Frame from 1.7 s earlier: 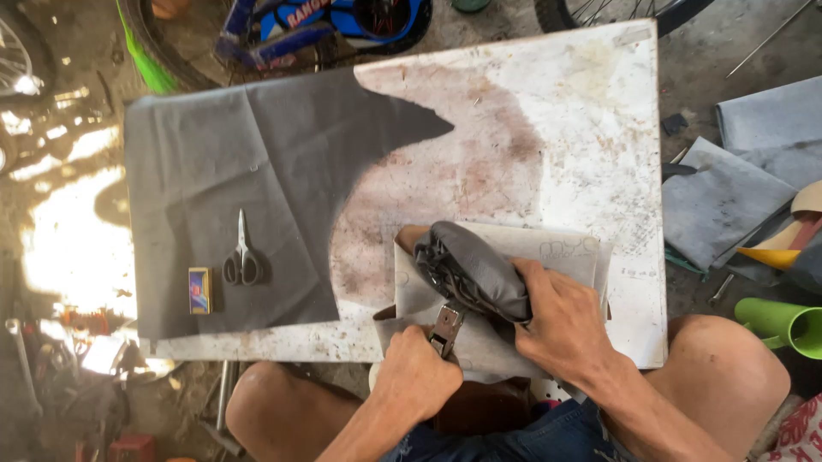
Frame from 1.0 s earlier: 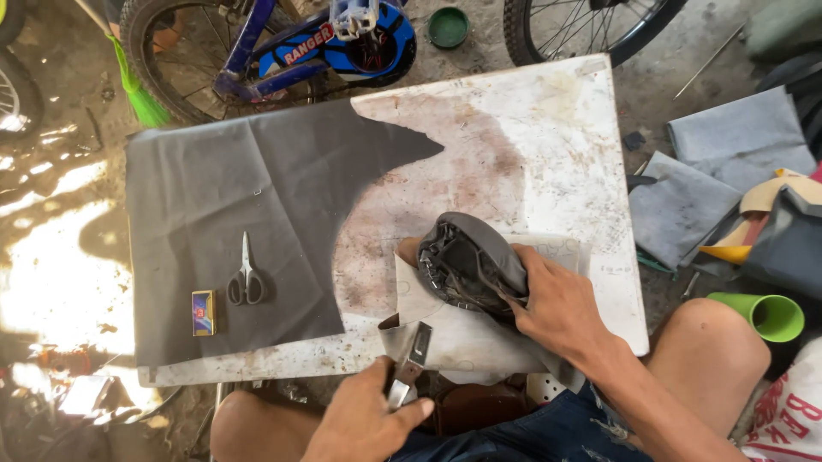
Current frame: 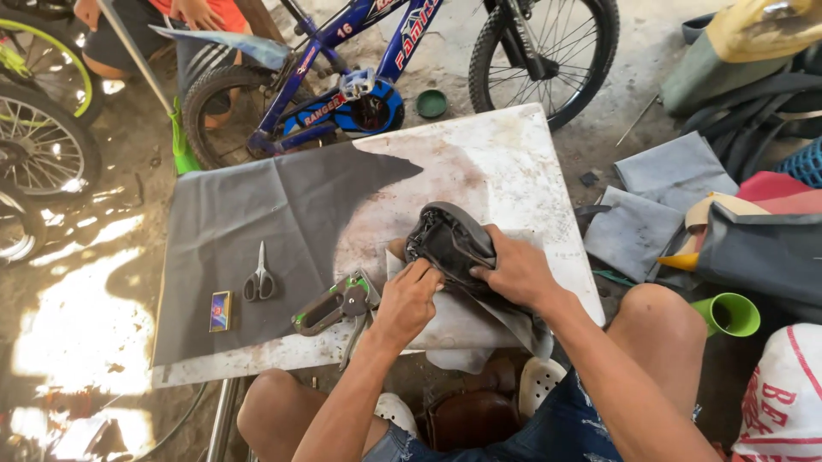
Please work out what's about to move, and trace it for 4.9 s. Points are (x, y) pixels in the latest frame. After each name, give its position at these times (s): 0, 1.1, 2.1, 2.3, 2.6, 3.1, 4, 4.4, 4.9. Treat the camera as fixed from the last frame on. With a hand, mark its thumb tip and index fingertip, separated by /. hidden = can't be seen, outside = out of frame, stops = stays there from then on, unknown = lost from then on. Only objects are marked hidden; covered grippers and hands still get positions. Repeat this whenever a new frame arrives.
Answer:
bicycle saddle with dark grey cover: (462, 250) (467, 245) (477, 249) (477, 251) (481, 251) (477, 254) (476, 250) (473, 250) (471, 266)
metal staple gun with green trim: (342, 305) (346, 299) (343, 302) (346, 303) (347, 300) (345, 297) (431, 326) stops
left hand: (436, 285)/(437, 283) (364, 312)/(356, 287) (360, 318)/(348, 296) (368, 330)/(345, 295) (373, 341)/(342, 296) (344, 325)/(329, 314) (436, 342)/(423, 340) (448, 337)/(430, 335) (455, 334)/(431, 338)
right hand: (473, 272)/(484, 233) (451, 285)/(452, 240) (444, 282)/(449, 279) (448, 285)/(449, 282) (446, 289)/(442, 274) (448, 291)/(463, 200) (447, 282)/(459, 209) (453, 277)/(460, 213) (477, 294)/(471, 248)

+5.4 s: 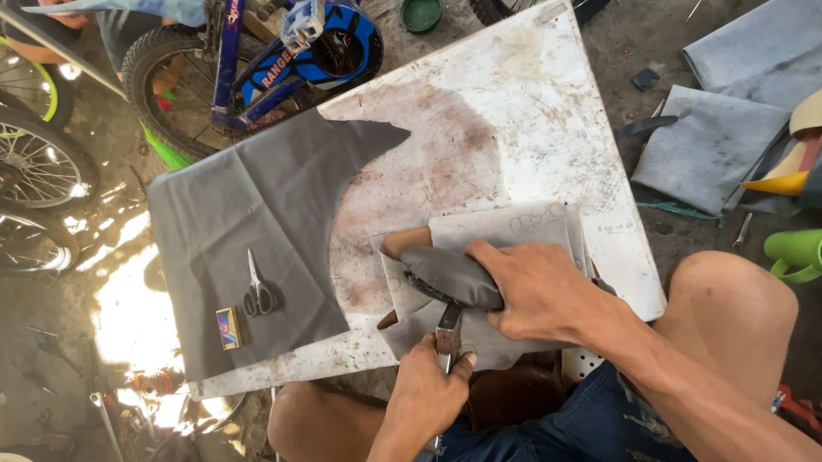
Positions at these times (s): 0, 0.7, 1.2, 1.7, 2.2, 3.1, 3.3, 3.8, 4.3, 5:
bicycle saddle with dark grey cover: (470, 278) (470, 280) (467, 282) (465, 289) (476, 276) (503, 264) (506, 252) (498, 244) (499, 241) (485, 264)
metal staple gun with green trim: (447, 339) (448, 336) (447, 335) (443, 338) (410, 376) (400, 386) (430, 365) hidden hidden (300, 329)
left hand: (469, 353)/(444, 347) (468, 354)/(451, 353) (469, 354)/(448, 357) (446, 355)/(440, 350) (437, 409)/(419, 381) (427, 371)/(426, 353) (453, 350)/(439, 320) outside unknown
right hand: (498, 312)/(471, 255) (505, 309)/(477, 260) (504, 309)/(479, 264) (503, 318)/(485, 273) (501, 300)/(489, 243) (603, 308)/(643, 260) (597, 309)/(637, 260) (588, 284)/(638, 254) (567, 277)/(616, 245) (567, 302)/(589, 275)

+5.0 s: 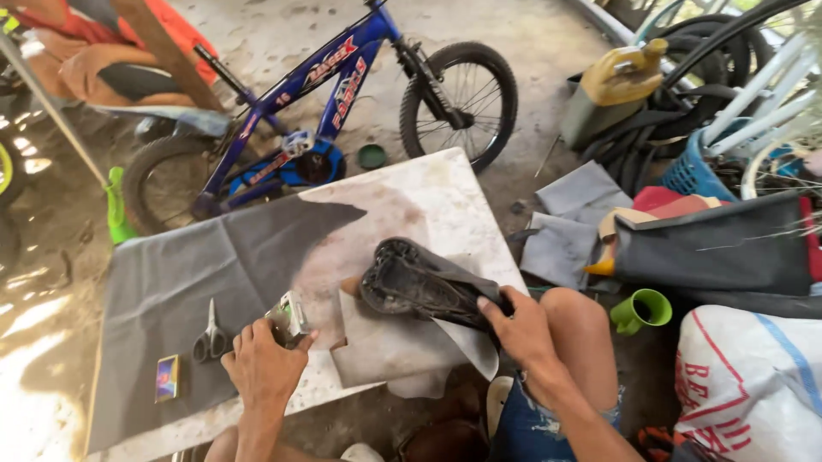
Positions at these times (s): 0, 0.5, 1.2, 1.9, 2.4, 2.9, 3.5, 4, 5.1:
bicycle saddle with dark grey cover: (426, 286) (435, 283) (410, 206) (422, 257) (407, 285) (407, 304) stops
metal staple gun with green trim: (283, 326) (283, 348) stops
left hand: (315, 334)/(277, 327) (400, 326)/(407, 301) (400, 185)/(404, 184) (420, 243)/(423, 238) (421, 308)/(421, 301) (414, 352)/(412, 309) (413, 342)/(422, 321) (416, 333)/(423, 325) (413, 315)/(406, 292)
right hand: (482, 303)/(494, 291) (495, 293)/(498, 285) (557, 174)/(549, 152) (430, 284)/(430, 221) (433, 323)/(443, 303) (445, 346)/(437, 324) (452, 336)/(447, 328) (449, 332)/(443, 329) (437, 331)/(429, 285)

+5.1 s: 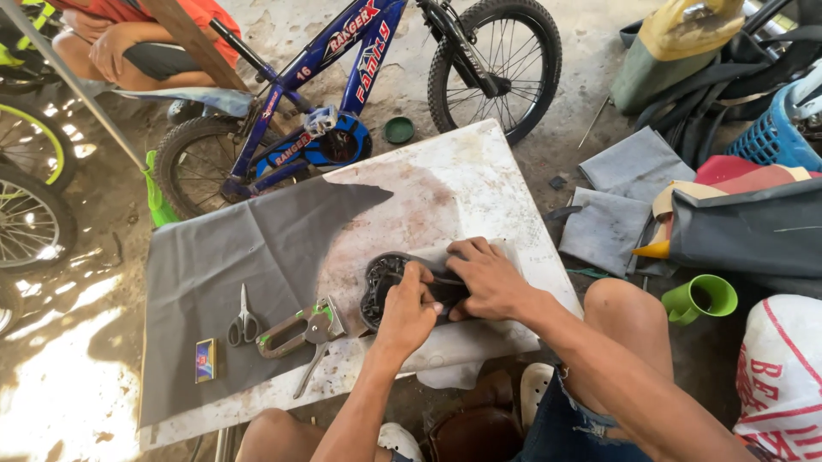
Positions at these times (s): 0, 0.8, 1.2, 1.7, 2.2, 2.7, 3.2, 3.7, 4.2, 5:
bicycle saddle with dark grey cover: (426, 287) (431, 260) (433, 262) (429, 269) (433, 266) (435, 263) (427, 271) (448, 257) (435, 263) (435, 270)
metal staple gun with green trim: (304, 331) (304, 331) (306, 327) (311, 326) (447, 352) (418, 384) (424, 405) (425, 406) (425, 406) (442, 339)
left hand: (434, 302)/(426, 277) (426, 283)/(418, 268) (342, 367)/(306, 326) (313, 351)/(297, 336) (449, 378)/(430, 370) (427, 424)/(417, 402) (431, 438)/(419, 414) unknown
right hand: (459, 318)/(452, 270) (458, 286)/(465, 257) (456, 280)/(469, 258) (457, 281)/(463, 252) (461, 281)/(462, 248) (448, 309)/(453, 261) (440, 322)/(452, 291) (466, 271)/(483, 264) (458, 279)/(465, 275) (455, 303)/(463, 295)

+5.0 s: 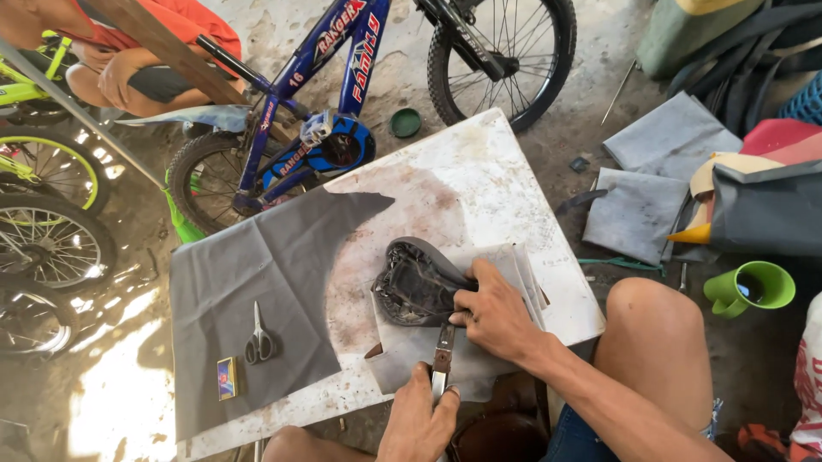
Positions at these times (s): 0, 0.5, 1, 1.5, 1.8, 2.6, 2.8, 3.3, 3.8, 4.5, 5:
bicycle saddle with dark grey cover: (432, 286) (430, 286) (422, 288) (424, 285) (422, 287) (425, 286) (427, 288) (428, 286) (445, 290) (452, 314) (409, 336)
metal staple gun with green trim: (442, 359) (441, 359) (441, 354) (441, 346) (441, 343) (438, 338) (441, 342) (440, 342) (418, 389) (354, 343) (314, 398)
left hand: (451, 389)/(431, 383) (455, 378)/(438, 376) (464, 373)/(438, 376) (461, 361)/(440, 367) (460, 360)/(441, 370) (458, 356)/(440, 366) (456, 360)/(438, 365) (451, 362)/(439, 364) (445, 403)/(424, 391) (378, 347)/(339, 336) (373, 375)/(368, 326)
right hand: (453, 320)/(462, 311) (454, 318)/(461, 310) (462, 322)/(457, 308) (453, 313)/(454, 278) (460, 312)/(456, 281) (459, 305)/(459, 279) (459, 306)/(460, 279) (457, 305)/(458, 278) (459, 305)/(464, 272) (463, 313)/(460, 287) (467, 395)/(456, 293)

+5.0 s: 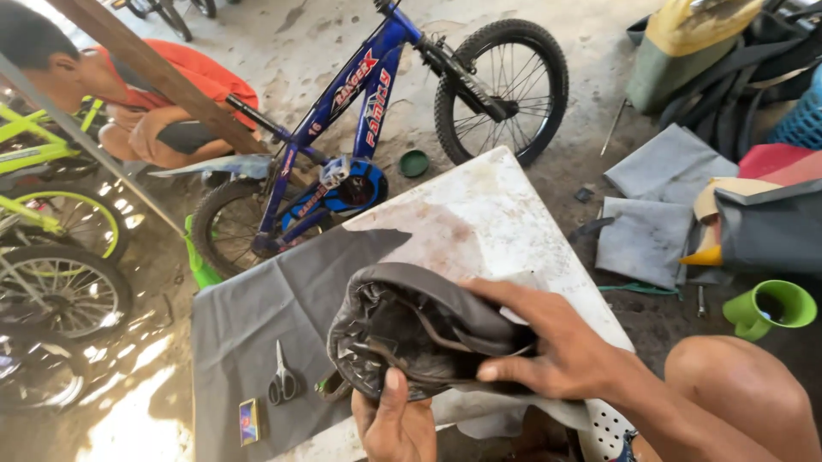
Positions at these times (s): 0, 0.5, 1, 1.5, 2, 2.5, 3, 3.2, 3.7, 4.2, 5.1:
bicycle saddle with dark grey cover: (424, 331) (412, 315) (486, 320) (546, 308) (502, 328) (498, 330) (485, 318) (484, 326) (481, 336) (480, 366) (551, 309)
left hand: (391, 371)/(383, 329) (351, 361)/(361, 321) (390, 356)/(427, 332) unknown
right hand: (482, 380)/(467, 287) (481, 393)/(490, 342) (493, 378)/(509, 282) (577, 309)/(569, 266) (485, 361)/(499, 304) (474, 348)/(508, 293) (460, 335)/(499, 290) (468, 345)/(504, 284) (468, 363)/(484, 281) (467, 374)/(473, 323) (582, 285)/(590, 256)

